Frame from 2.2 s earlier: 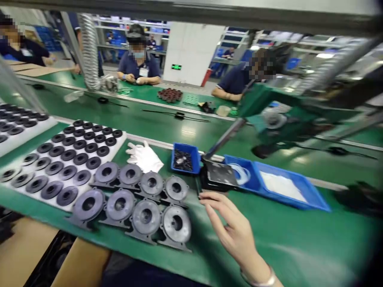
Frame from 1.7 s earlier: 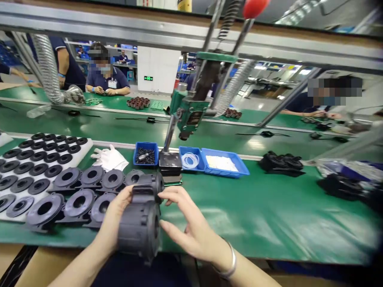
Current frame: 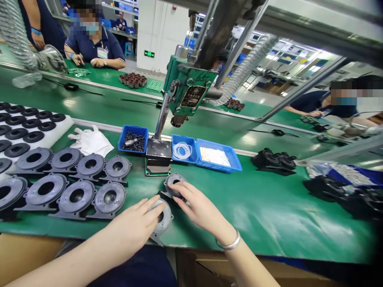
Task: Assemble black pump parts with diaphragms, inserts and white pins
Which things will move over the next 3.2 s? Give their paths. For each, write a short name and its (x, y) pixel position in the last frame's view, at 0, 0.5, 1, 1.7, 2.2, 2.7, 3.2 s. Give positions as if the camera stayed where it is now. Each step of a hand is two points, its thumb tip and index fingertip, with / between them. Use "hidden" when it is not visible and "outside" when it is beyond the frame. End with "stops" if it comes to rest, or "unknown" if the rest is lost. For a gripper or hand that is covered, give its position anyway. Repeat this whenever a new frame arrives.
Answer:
black pump housing: (159, 217) (148, 218) (152, 216) (157, 214) (140, 205) (139, 204) (134, 205)
black pump housing: (175, 186) (154, 183) (155, 181) (149, 174) (139, 170) (135, 169) (130, 169)
left hand: (153, 232)/(161, 218) (145, 247)/(156, 209) (155, 207)/(163, 198) (157, 226)/(158, 187) (129, 225)/(126, 182) (128, 223)/(125, 184) (93, 175)/(93, 149)
right hand: (176, 199)/(167, 188) (178, 147)/(180, 139) (155, 93)/(163, 105) (162, 91)/(167, 99) (148, 190)/(139, 179) (139, 184)/(130, 172) (122, 192)/(119, 170)

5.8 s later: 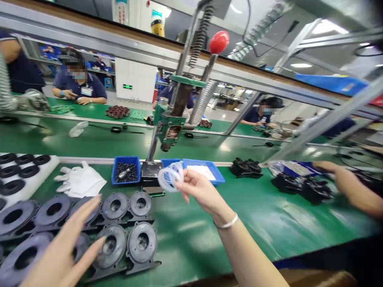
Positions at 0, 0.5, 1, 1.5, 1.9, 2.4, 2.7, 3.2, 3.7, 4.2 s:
bunch of translucent white rings: (171, 177) (64, 238) outside outside outside outside outside outside outside outside
translucent white ring: hidden hidden outside (1, 212) (15, 210) stops
translucent white ring: hidden hidden hidden hidden hidden hidden hidden hidden (0, 234) (51, 203)
left hand: (107, 233)/(105, 198) (47, 235)/(69, 209) outside outside outside/(15, 218) outside/(21, 219) (5, 248)/(29, 216) outside/(11, 216) (3, 247)/(20, 215) (32, 232)/(54, 212)
right hand: (174, 183)/(178, 182) (61, 231)/(75, 233) (7, 218)/(33, 220) (7, 198)/(23, 201) (19, 196)/(26, 197) (24, 195)/(34, 197) (38, 195)/(42, 198) (11, 195)/(26, 198) outside/(32, 219) (60, 189)/(67, 193)

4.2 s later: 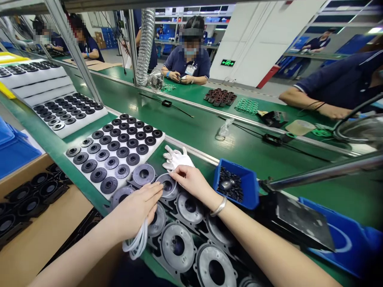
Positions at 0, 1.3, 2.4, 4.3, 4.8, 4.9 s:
bunch of translucent white rings: (136, 239) (147, 238) (155, 254) outside outside outside
translucent white ring: hidden hidden hidden outside (229, 235) (227, 233)
left hand: (155, 205)/(166, 194) (162, 204)/(172, 195) (169, 214)/(183, 209) (215, 268)/(252, 264) (207, 245)/(220, 242) (213, 254)/(228, 245)
right hand: (171, 174)/(174, 179) (189, 172)/(191, 177) (201, 199)/(203, 206) outside (235, 220)/(237, 228) (233, 217)/(234, 224)

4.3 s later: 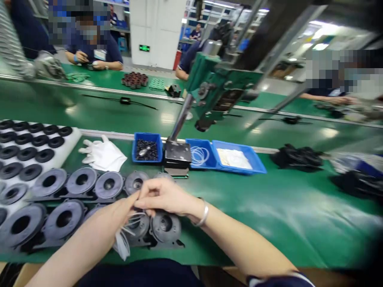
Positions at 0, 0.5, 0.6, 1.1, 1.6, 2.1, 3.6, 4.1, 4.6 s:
bunch of translucent white rings: (124, 239) (103, 239) (106, 247) (117, 247) (119, 248) (129, 248) (137, 247) (149, 252) (156, 252)
translucent white ring: (139, 214) (136, 185) (137, 185) stops
left hand: (122, 215)/(138, 195) (108, 204)/(123, 194) (119, 207)/(132, 193) (125, 209)/(137, 194) (126, 211)/(141, 195) (134, 208)/(144, 192) (154, 210)/(164, 196) (164, 212)/(170, 195) (167, 211)/(172, 195)
right hand: (133, 204)/(142, 204) (140, 173)/(142, 178) (139, 172)/(141, 176) (139, 170)/(140, 172) (140, 169)/(141, 174) (149, 169)/(151, 172) (165, 173)/(167, 176) (171, 174)/(172, 178) (180, 172)/(183, 177)

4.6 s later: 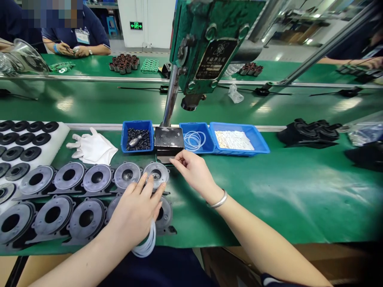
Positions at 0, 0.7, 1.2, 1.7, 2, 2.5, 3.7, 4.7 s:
bunch of translucent white rings: (145, 242) (41, 285) outside outside outside outside (11, 265) (39, 282)
translucent white ring: hidden (51, 233) outside (6, 222) (10, 221) stops
translucent white ring: hidden hidden hidden hidden hidden hidden (14, 242) (53, 214)
left hand: (158, 201)/(164, 184) (54, 237)/(61, 207) outside outside (4, 258)/(13, 233) (26, 245)/(25, 222) (17, 251)/(18, 227) (50, 246)/(60, 223)
right hand: (172, 159)/(176, 165) (36, 224)/(67, 218) outside/(13, 208) (9, 205)/(12, 206) (14, 201)/(16, 204) (26, 196)/(32, 196) outside/(23, 233) (57, 192)/(60, 194)

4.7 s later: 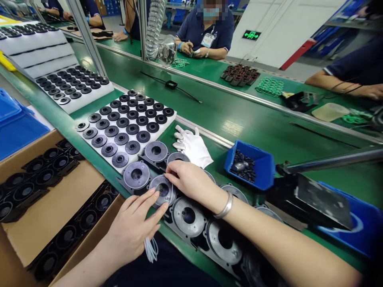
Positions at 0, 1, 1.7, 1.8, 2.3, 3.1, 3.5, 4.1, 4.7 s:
bunch of translucent white rings: (151, 249) (170, 235) outside (164, 282) (169, 286) (199, 274) outside outside outside
translucent white ring: hidden hidden hidden hidden hidden hidden (243, 272) (231, 247) (229, 245)
left hand: (156, 219)/(167, 205) (166, 209)/(175, 198) (168, 241)/(186, 229) (169, 241)/(187, 231) (176, 247)/(194, 236) (193, 238)/(204, 223) (220, 268)/(244, 251) (205, 272)/(229, 264) (212, 276)/(232, 270)
right hand: (168, 174)/(169, 177) (173, 237)/(182, 238) (202, 208)/(202, 214) (200, 205)/(201, 211) (202, 202)/(203, 207) (223, 268)/(223, 264) (260, 278)/(253, 275) (241, 233)/(243, 241) (239, 224)/(242, 232)

